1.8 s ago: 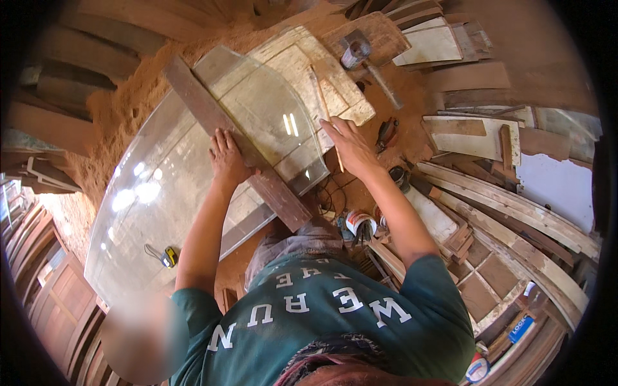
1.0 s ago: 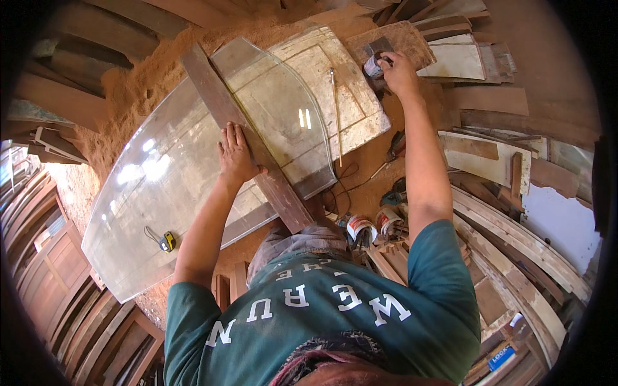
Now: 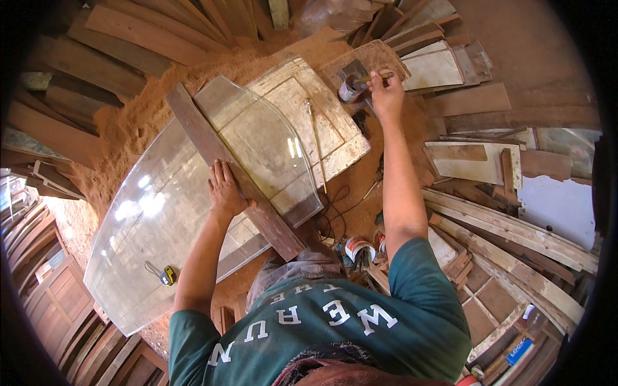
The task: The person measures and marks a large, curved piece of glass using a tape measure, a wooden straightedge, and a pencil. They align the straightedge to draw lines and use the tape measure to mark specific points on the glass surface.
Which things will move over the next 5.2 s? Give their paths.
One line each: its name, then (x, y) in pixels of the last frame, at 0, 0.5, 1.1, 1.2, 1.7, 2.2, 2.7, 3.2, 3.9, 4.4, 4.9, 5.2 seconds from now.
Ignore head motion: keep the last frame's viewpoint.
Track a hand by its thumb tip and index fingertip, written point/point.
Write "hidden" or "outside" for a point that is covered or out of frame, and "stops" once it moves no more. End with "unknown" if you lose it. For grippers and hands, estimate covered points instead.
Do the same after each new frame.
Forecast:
yellow glass cutter: (376, 77) (384, 83) (380, 82) (385, 83) (392, 87) (303, 101) (207, 97) stops
right hand: (373, 75)/(377, 76) (385, 79)/(387, 79) (374, 80)/(375, 77) (379, 83)/(381, 78) (390, 86)/(390, 84) (284, 100)/(287, 96) (201, 99)/(202, 96) stops

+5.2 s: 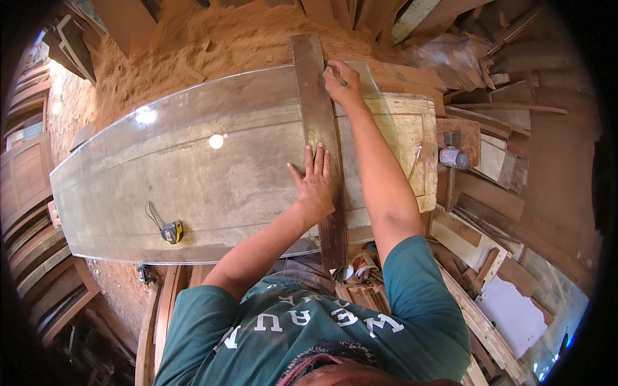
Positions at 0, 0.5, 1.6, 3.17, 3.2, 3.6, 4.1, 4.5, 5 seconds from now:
dark wooden straightedge: (322, 149) (322, 150) (329, 153) (342, 197) (342, 197) (342, 196) (346, 201) (349, 200) (343, 203)
yellow glass cutter: (336, 74) (335, 69) (333, 73) (347, 200) (348, 206) (352, 234) (351, 238) (352, 259) (346, 254)
left hand: (328, 204)/(324, 153) (331, 208)/(323, 152) (328, 206)/(323, 151) (331, 209)/(328, 158) (331, 207)/(327, 158) (329, 213)/(327, 168) (334, 218)/(329, 172) stops
right hand: (327, 68)/(330, 61) (325, 65)/(328, 59) (325, 73)/(327, 75) (343, 196)/(343, 188) (343, 200)/(343, 191) (347, 227)/(347, 218) (347, 232)/(347, 223) (347, 251)/(347, 243) (343, 249)/(343, 241)

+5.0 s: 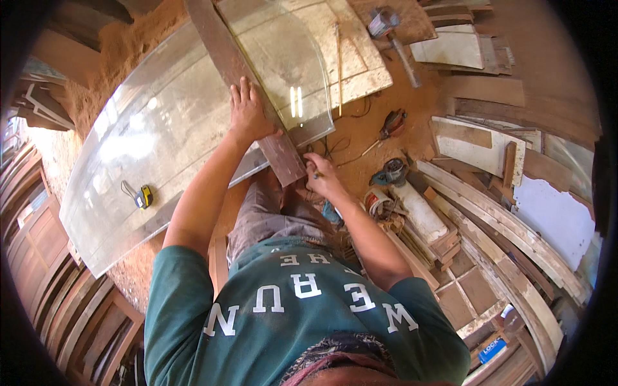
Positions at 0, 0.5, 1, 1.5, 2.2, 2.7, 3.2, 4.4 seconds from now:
dark wooden straightedge: (242, 87) (249, 78) (347, 29) (360, 31) (352, 32) stops
yellow glass cutter: (314, 169) (340, 147) (413, 125) (413, 112) (347, 60) (349, 61) (346, 55) (348, 69)
thin wooden swab stick: (339, 68) (339, 68) (339, 68) (339, 68) (339, 68) (339, 68) (339, 68) (366, 165)
large glass sheet: (179, 127) (179, 127) (179, 127) (179, 127) (179, 127) (163, 152) (167, 144) (184, 132)
left hand: (276, 131)/(250, 83) (244, 136)/(230, 115) (248, 202)/(243, 197) (247, 198)/(245, 196) (248, 183)/(250, 180) (245, 161)/(252, 163) (246, 164)/(249, 170) (240, 165)/(247, 164)
right hand: (307, 163)/(306, 156) (324, 147)/(321, 139) (397, 121)/(393, 114) (397, 111)/(394, 106) (352, 70)/(356, 59) (342, 74)/(351, 75) (339, 73)/(344, 74) (369, 167)/(361, 158)

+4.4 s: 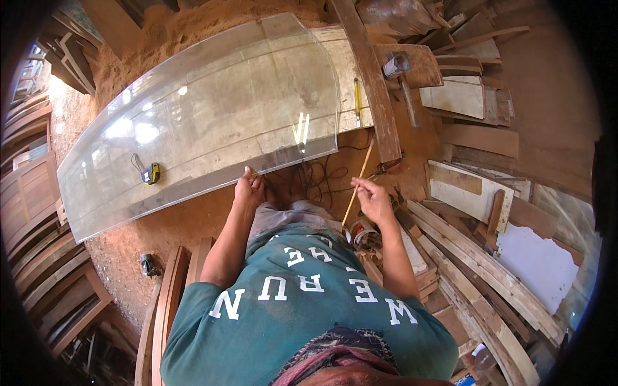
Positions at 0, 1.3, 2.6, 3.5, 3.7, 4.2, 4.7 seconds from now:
thin wooden swab stick: (358, 183) (306, 172) stops
large glass sheet: (201, 125) (201, 126) (200, 127) (195, 128) (186, 129) (180, 129) (180, 128)
right hand: (360, 188)/(355, 180) (310, 182)/(310, 174) (329, 153)/(327, 154) (333, 139)/(334, 139) (335, 140)/(335, 137) (338, 142)/(339, 134) (357, 129)/(354, 118)

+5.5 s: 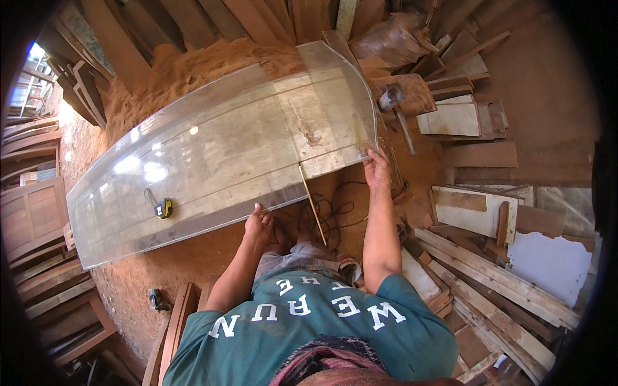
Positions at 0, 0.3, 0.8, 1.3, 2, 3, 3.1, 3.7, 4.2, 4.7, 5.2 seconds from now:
thin wooden swab stick: (312, 204) (312, 204) (312, 204) (314, 205) (418, 110) hidden hidden hidden hidden hidden hidden
curved glass offcut: (343, 104) (341, 107) (341, 106) (338, 106) (338, 106) (338, 106) (338, 106) (341, 103) (344, 100) (337, 85) (152, 93)
left hand: (256, 203)/(262, 204) (253, 205)/(256, 207) (248, 207)/(251, 208) (246, 207)/(252, 206) (247, 214)/(250, 215) (253, 232)/(253, 236) (252, 234)/(250, 240) (253, 252)/(251, 251) (252, 255)/(249, 254) (257, 271)/(254, 271) (234, 284)/(236, 284)
right hand: (370, 151)/(371, 142) (367, 154)/(367, 147) (361, 164)/(370, 163) (317, 210)/(314, 210) (432, 128)/(431, 129) (358, 169)/(358, 169) (357, 168)/(354, 168) (353, 162)/(354, 162) (361, 152)/(362, 138) (373, 123)/(366, 109) (199, 172)/(197, 138)

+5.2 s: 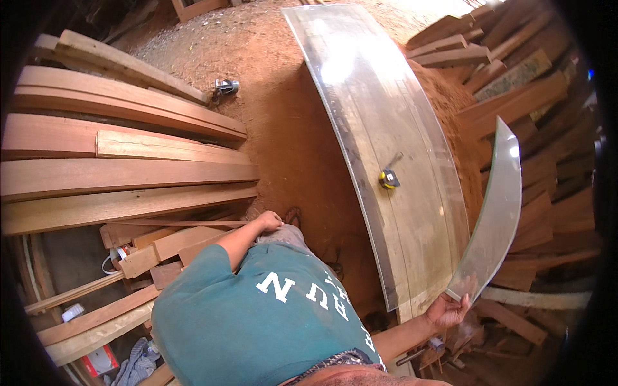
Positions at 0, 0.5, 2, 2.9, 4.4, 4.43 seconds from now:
curved glass offcut: (494, 212) (345, 89) (210, 30) hidden hidden hidden
left hand: (283, 225)/(280, 224) (233, 216)/(237, 225) (209, 103)/(212, 108) (250, 54)/(254, 58) (237, 34)/(244, 39) (241, 32)/(248, 37)
right hand: (467, 296)/(474, 278) (386, 130)/(384, 118) (219, 11)/(219, 15) (155, 62)/(157, 64) (202, 53)/(198, 57) (206, 52)/(203, 56)

